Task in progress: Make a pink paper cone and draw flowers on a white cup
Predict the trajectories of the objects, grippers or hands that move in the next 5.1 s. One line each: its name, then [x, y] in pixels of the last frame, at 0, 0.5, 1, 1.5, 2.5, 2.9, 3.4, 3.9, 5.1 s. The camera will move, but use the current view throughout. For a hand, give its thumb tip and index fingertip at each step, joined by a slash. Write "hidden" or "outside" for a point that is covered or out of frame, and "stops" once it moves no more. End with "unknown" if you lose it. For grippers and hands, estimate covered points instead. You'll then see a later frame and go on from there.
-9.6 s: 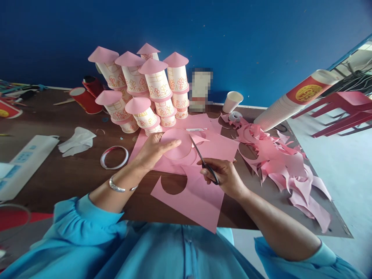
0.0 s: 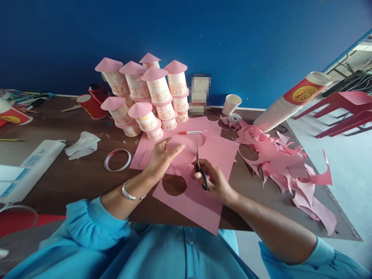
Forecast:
pink paper circle: [181, 150] [181, 150] [181, 151] [181, 151] [180, 150] [181, 150] [180, 150] [179, 150] [174, 147]
right hand: [192, 173]/[192, 165] [193, 172]/[193, 167] [191, 172]/[193, 167] [193, 171]/[194, 168] [194, 170]/[194, 167] [194, 170]/[195, 167] [195, 170]/[195, 168] [197, 170]/[195, 168] [195, 172]/[195, 172]

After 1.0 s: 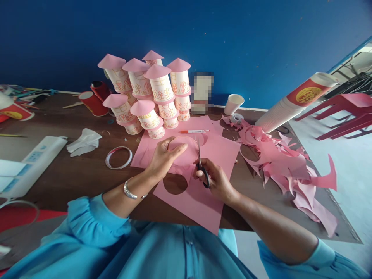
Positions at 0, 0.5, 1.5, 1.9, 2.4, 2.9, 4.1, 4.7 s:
pink paper circle: [183, 150] [183, 150] [182, 149] [182, 149] [182, 149] [181, 149] [176, 145] [176, 146]
left hand: [189, 144]/[185, 146] [190, 144]/[188, 145] [188, 143]/[179, 149] [189, 143]/[184, 147] [188, 143]/[183, 146] [187, 142]/[184, 144] [185, 139]/[183, 139] [185, 140]/[183, 136]

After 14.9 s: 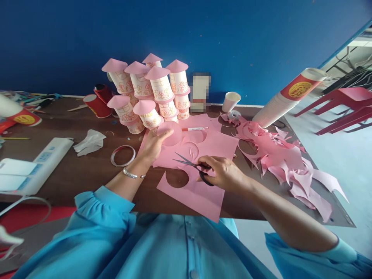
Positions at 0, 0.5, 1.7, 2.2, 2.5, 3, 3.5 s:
black-handled scissors: [195, 166] [235, 140] [229, 127] [216, 143] [225, 145] [229, 150] [229, 135]
pink paper circle: [170, 133] hidden [161, 182] [183, 185] [177, 179] [165, 184] [192, 199]
pink paper sheet with round cutout: [199, 190] [199, 190] [199, 190] [206, 190] [205, 193] [200, 196] [217, 204]
right hand: [199, 175]/[197, 165] [239, 149]/[235, 141] [233, 136]/[228, 127] [221, 148]/[217, 141] [231, 151]/[226, 146] [236, 156]/[230, 149] [241, 141]/[236, 133]

